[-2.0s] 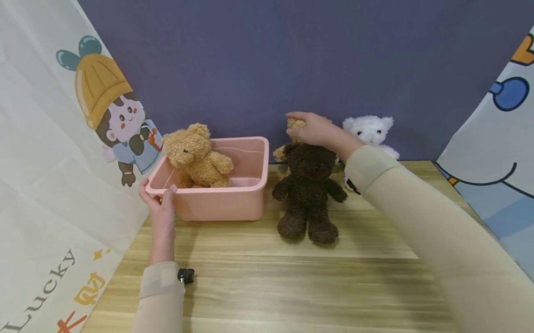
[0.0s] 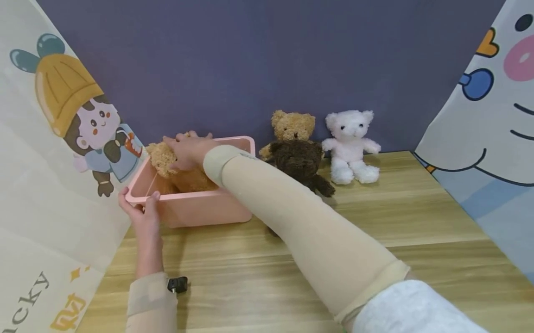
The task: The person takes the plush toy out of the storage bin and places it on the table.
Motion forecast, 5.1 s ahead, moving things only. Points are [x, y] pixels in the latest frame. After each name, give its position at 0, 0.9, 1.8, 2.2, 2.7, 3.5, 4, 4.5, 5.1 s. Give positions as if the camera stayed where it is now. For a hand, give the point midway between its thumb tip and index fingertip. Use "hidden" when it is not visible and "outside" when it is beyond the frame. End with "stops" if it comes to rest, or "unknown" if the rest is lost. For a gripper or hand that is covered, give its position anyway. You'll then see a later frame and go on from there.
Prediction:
tan teddy bear: [180, 172] [183, 178] [184, 180] [184, 179] [184, 177] [174, 145] [228, 155] [326, 167] [400, 193]
right hand: [163, 152] [175, 167] [173, 174] [172, 170] [167, 164] [193, 134] [277, 160] [387, 167] [443, 190]

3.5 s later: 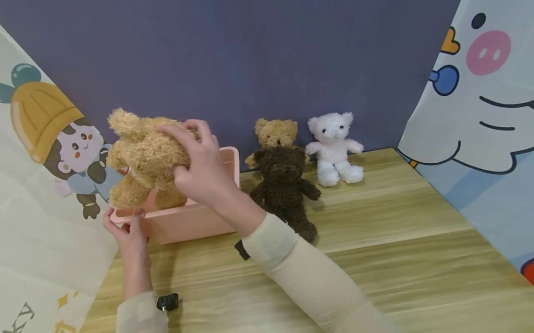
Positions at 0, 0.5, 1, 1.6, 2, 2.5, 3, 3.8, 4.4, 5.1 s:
tan teddy bear: [152, 161] [203, 167] [301, 172] [376, 191] [375, 205] [368, 199] [356, 191] [353, 187] [352, 189] [347, 184]
right hand: [170, 149] [250, 169] [354, 168] [412, 185] [392, 190] [384, 181] [367, 174] [361, 165] [357, 170] [344, 147]

